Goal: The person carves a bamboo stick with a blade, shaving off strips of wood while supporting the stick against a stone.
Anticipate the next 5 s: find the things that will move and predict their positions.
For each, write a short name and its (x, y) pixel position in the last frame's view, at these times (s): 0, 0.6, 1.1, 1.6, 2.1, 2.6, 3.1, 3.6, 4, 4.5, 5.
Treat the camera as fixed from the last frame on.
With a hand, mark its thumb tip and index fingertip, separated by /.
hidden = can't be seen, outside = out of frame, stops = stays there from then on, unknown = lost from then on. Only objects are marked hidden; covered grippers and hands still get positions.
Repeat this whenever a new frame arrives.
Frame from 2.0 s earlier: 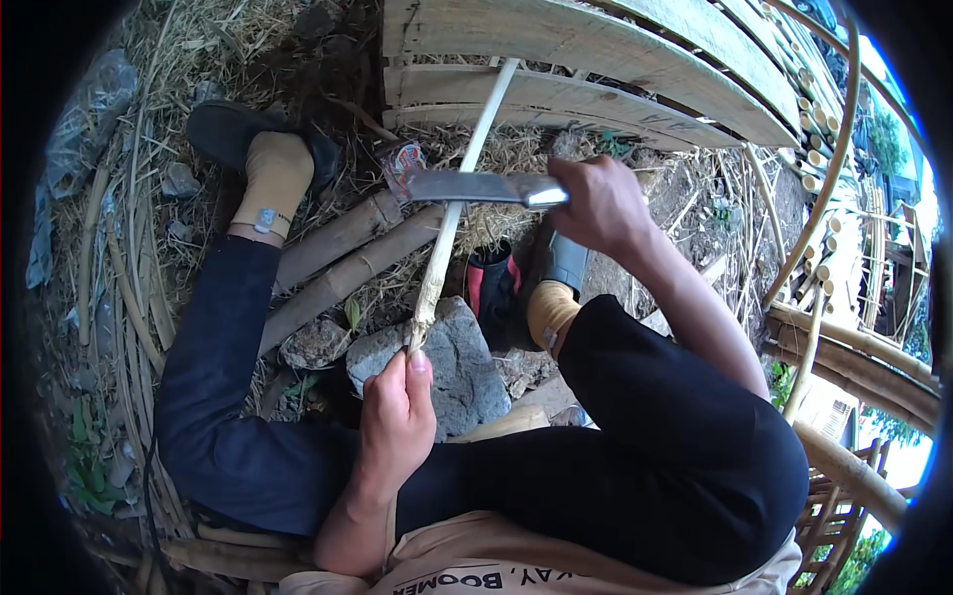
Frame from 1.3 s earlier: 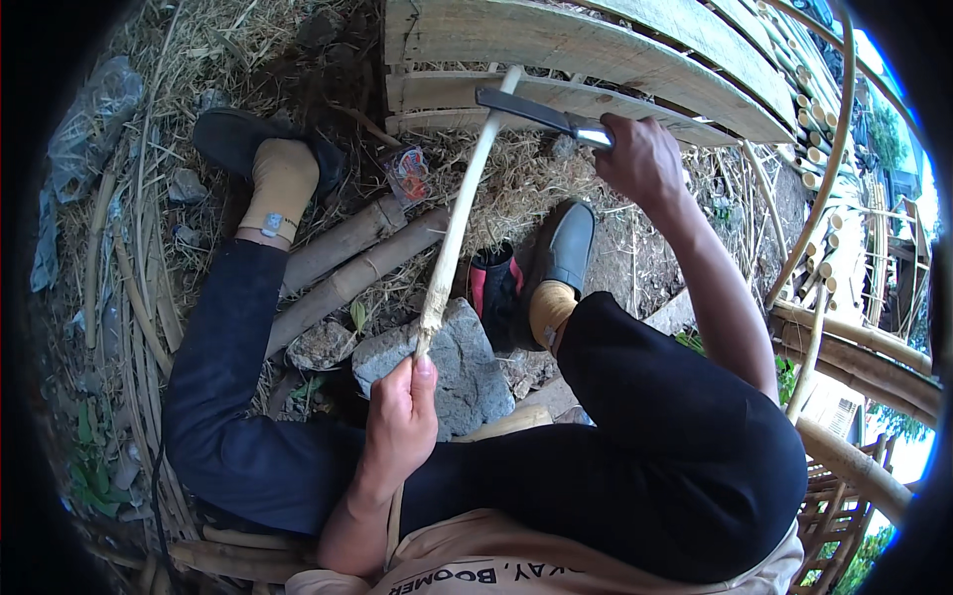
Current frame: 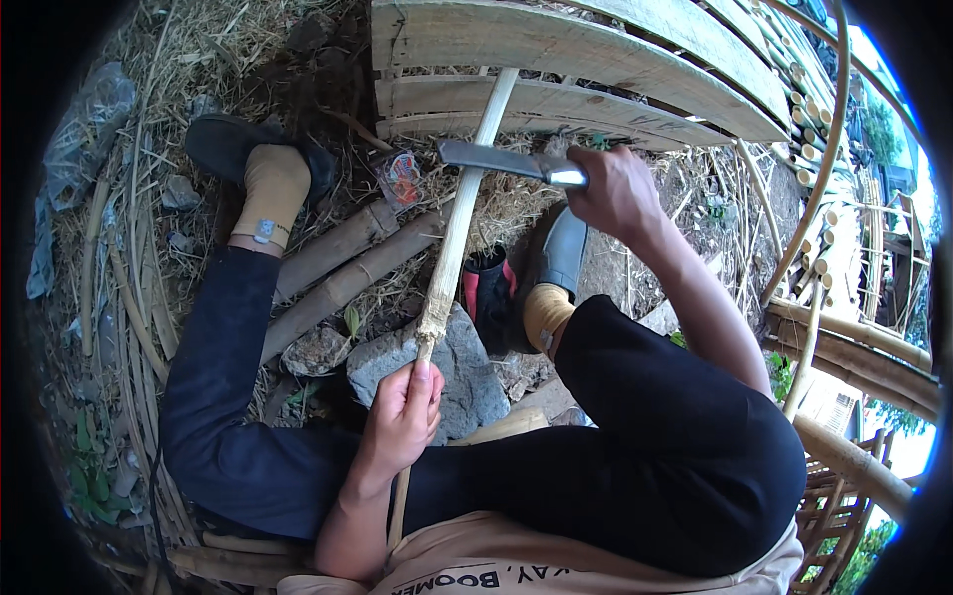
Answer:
pale bamboo stick: (436, 309) (432, 306) (432, 293) (440, 302) (443, 297) (457, 303) (453, 300) (452, 299) (454, 303) (462, 314) (475, 332)
broad steel knife: (529, 165) (491, 201) (489, 209) (490, 216) (522, 162) (503, 240) (501, 240) (502, 235) (538, 161) (523, 185) (559, 176)
left hand: (426, 361)/(436, 398) (420, 348)/(432, 371) (414, 336)/(434, 363) (424, 350)/(440, 373) (424, 349)/(439, 372) (437, 348)/(452, 374) (432, 351)/(454, 376) (430, 355)/(448, 377) (433, 352)/(450, 379) (443, 362)/(457, 393) (449, 374)/(461, 405)
right hand: (581, 186)/(576, 173) (547, 216)/(544, 200) (546, 226)/(547, 211) (549, 226)/(550, 216) (580, 180)/(573, 168) (553, 244)/(554, 230) (558, 243)/(557, 229) (553, 225)/(553, 209) (583, 179)/(580, 166) (576, 195)/(580, 181) (599, 201)/(598, 187)

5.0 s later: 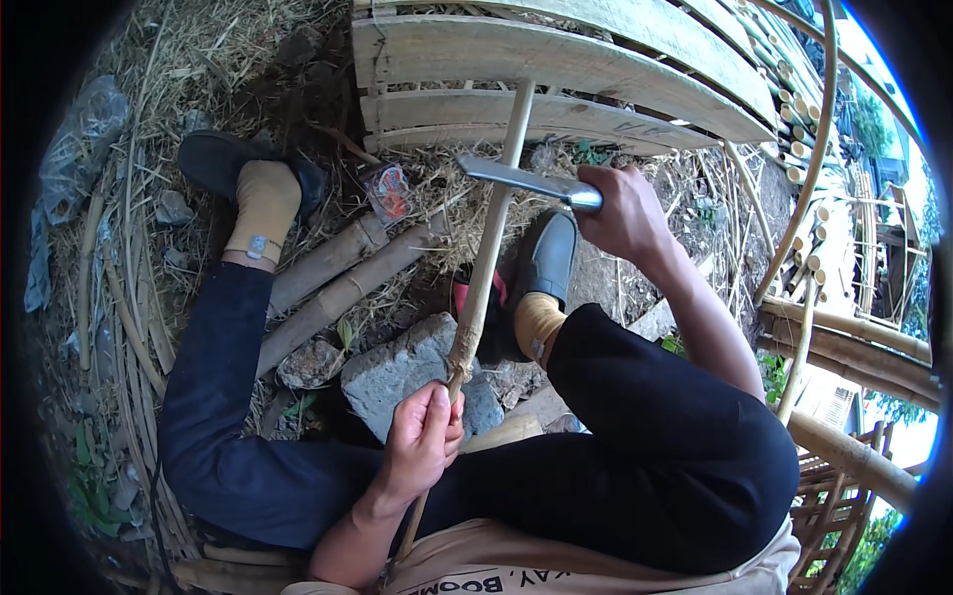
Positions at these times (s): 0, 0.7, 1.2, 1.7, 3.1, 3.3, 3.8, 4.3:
pale bamboo stick: (466, 342) (442, 330) (415, 337) (419, 329) (437, 331) (437, 330) (444, 336) (446, 341)
broad steel knife: (546, 184) (500, 194) (466, 188) (494, 160) (522, 145) (523, 148) (507, 178) (519, 179)
left hand: (441, 384)/(454, 415) (428, 379)/(439, 407) (408, 375)/(422, 406) (410, 374)/(422, 406) (425, 377)/(433, 408) (425, 376)/(436, 401) (433, 380)/(445, 399) (436, 387)/(447, 407)
right hand: (587, 208)/(586, 194) (558, 210)/(558, 198) (532, 192)/(532, 183) (555, 174)/(556, 162) (578, 169)/(575, 158) (577, 177)/(576, 164) (561, 201)/(564, 188) (569, 204)/(568, 193)

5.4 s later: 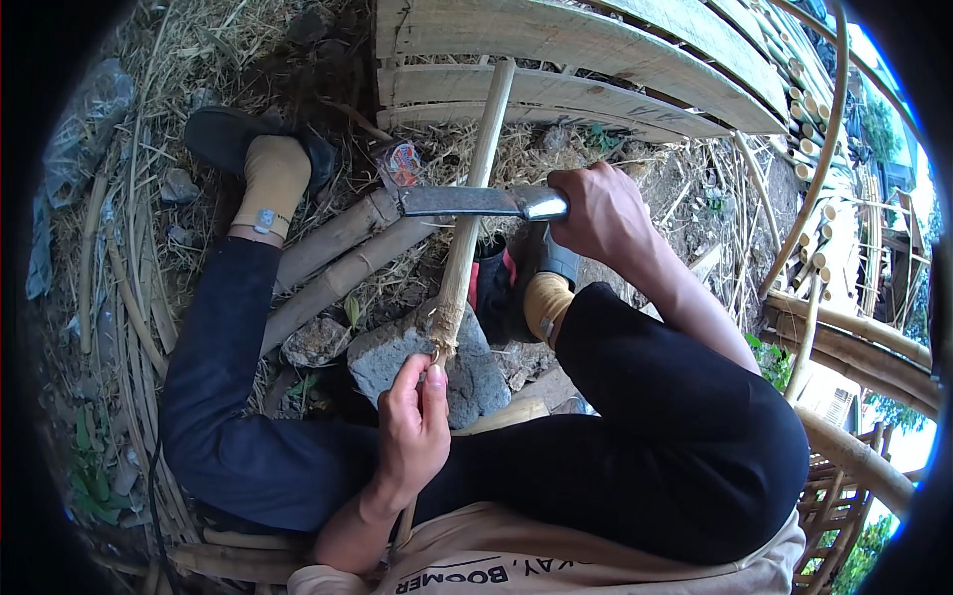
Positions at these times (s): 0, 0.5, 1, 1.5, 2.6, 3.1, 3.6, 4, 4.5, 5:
broad steel knife: (502, 201) (553, 146) (524, 165) (519, 191) (481, 199) (482, 206) (510, 145) (513, 189) (502, 217) (533, 181)
left hand: (442, 371)/(447, 381) (440, 365)/(447, 381) (442, 371)/(449, 383) (446, 366)/(452, 382) (437, 359)/(444, 383) (431, 350)/(437, 380) (433, 352)/(439, 382) (439, 351)/(441, 384) stops
right hand: (561, 216)/(562, 203) (604, 174)/(605, 163) (580, 183)/(579, 174) (581, 198)/(580, 185) (543, 209)/(545, 195) (541, 216)/(544, 199) (558, 174)/(554, 162) (560, 208)/(561, 197) (548, 226)/(550, 211) (575, 204)/(573, 194)

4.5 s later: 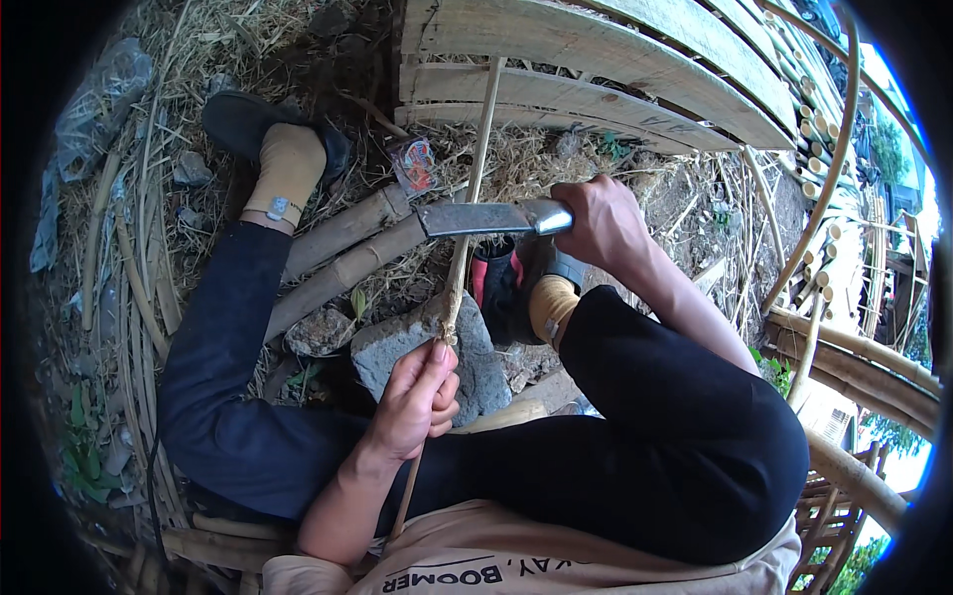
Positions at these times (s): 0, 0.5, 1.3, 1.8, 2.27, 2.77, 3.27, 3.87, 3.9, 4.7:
broad steel knife: (512, 217) (545, 184) (560, 144) (510, 230) (556, 158) (557, 168) (548, 192) (489, 217) (487, 216) (488, 235)
left hand: (441, 345)/(445, 376) (447, 347)/(453, 376) (449, 346)/(451, 376) (451, 346)/(456, 379) (455, 346)/(456, 379) (454, 351)/(457, 382) (458, 358)/(461, 384) (432, 344)/(435, 369) (430, 342)/(434, 367) (433, 331)/(444, 364)
right hand: (558, 229)/(560, 214) (585, 209)/(583, 199) (599, 175)/(596, 163) (562, 237)/(563, 221) (601, 189)/(603, 182) (602, 194)/(604, 190) (594, 215)/(596, 207) (538, 240)/(553, 225) (536, 239)/(550, 224) (543, 244)/(544, 229)

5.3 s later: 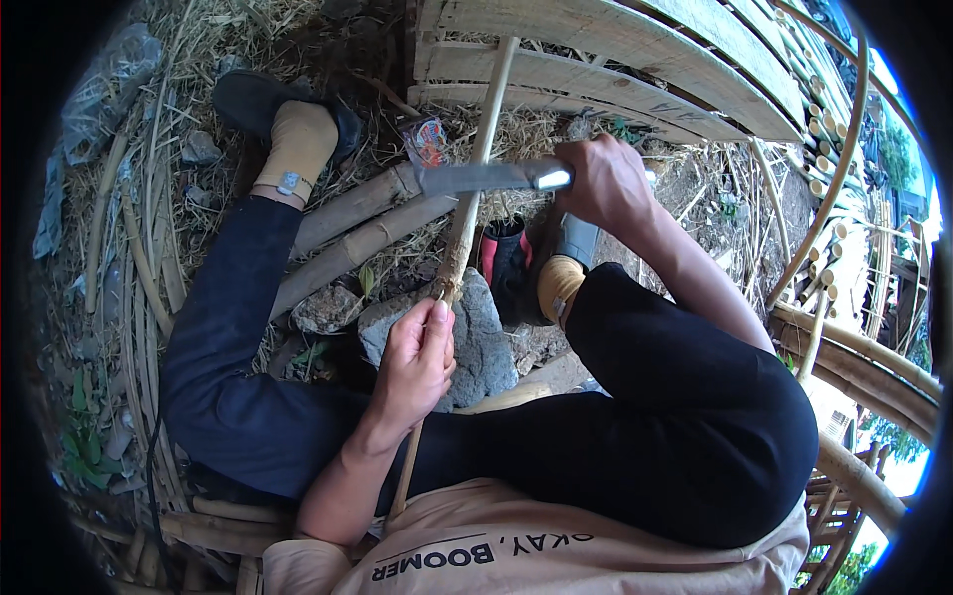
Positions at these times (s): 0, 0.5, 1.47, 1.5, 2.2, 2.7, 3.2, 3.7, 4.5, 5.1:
pale bamboo stick: (453, 265) (462, 269) (474, 281) (472, 280) (469, 281) (469, 283) (473, 281) (470, 282) (475, 282) (478, 283)
broad steel knife: (512, 177) (498, 208) (526, 225) (524, 223) (537, 205) (562, 149) (537, 221) (566, 159) (569, 162) (563, 173)
left hand: (443, 304)/(451, 333) (452, 308)/(456, 339) (461, 321)/(466, 349) (460, 321)/(466, 349) (456, 318)/(463, 347) (460, 324)/(464, 350) (459, 320)/(465, 349) (463, 322)/(469, 348) stops
right hand: (576, 170)/(572, 159) (557, 215)/(556, 203) (575, 229)/(575, 217) (576, 225)/(576, 213) (584, 213)/(587, 205) (606, 178)/(606, 168) (587, 222)/(588, 212) (607, 184)/(606, 173) stops

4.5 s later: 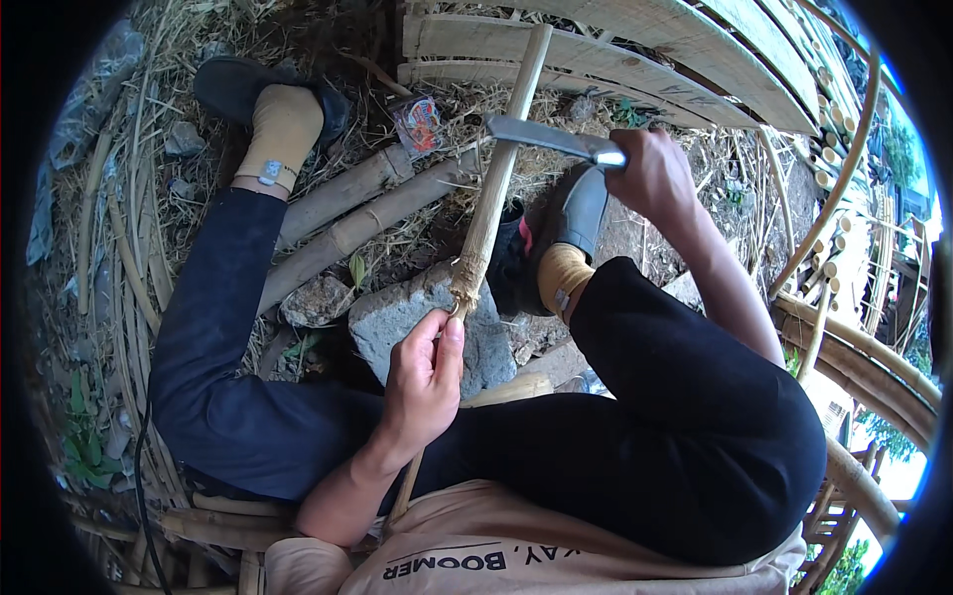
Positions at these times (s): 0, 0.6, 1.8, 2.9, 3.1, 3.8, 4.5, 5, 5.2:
pale bamboo stick: (471, 274) (473, 276) (455, 272) (465, 275) (466, 274) (444, 272) (454, 269) stops
broad steel knife: (572, 144) (565, 156) (526, 144) (549, 127) (546, 125) (524, 180) (507, 213) (543, 196) (514, 228)
left hand: (460, 324)/(460, 353) (461, 319)/(463, 350) (443, 313)/(452, 342) (449, 316)/(456, 348) (452, 316)/(459, 347) (433, 309)/(442, 341) (443, 315)/(450, 343) (449, 313)/(449, 346) (450, 307)/(450, 337)
right hand: (613, 169)/(610, 160) (611, 174)/(608, 162) (582, 166)/(581, 153) (592, 155)/(589, 142) (592, 151)/(588, 140) (581, 201)/(594, 187) (578, 210)/(572, 195) (594, 206)/(593, 196) (582, 232)/(569, 220)

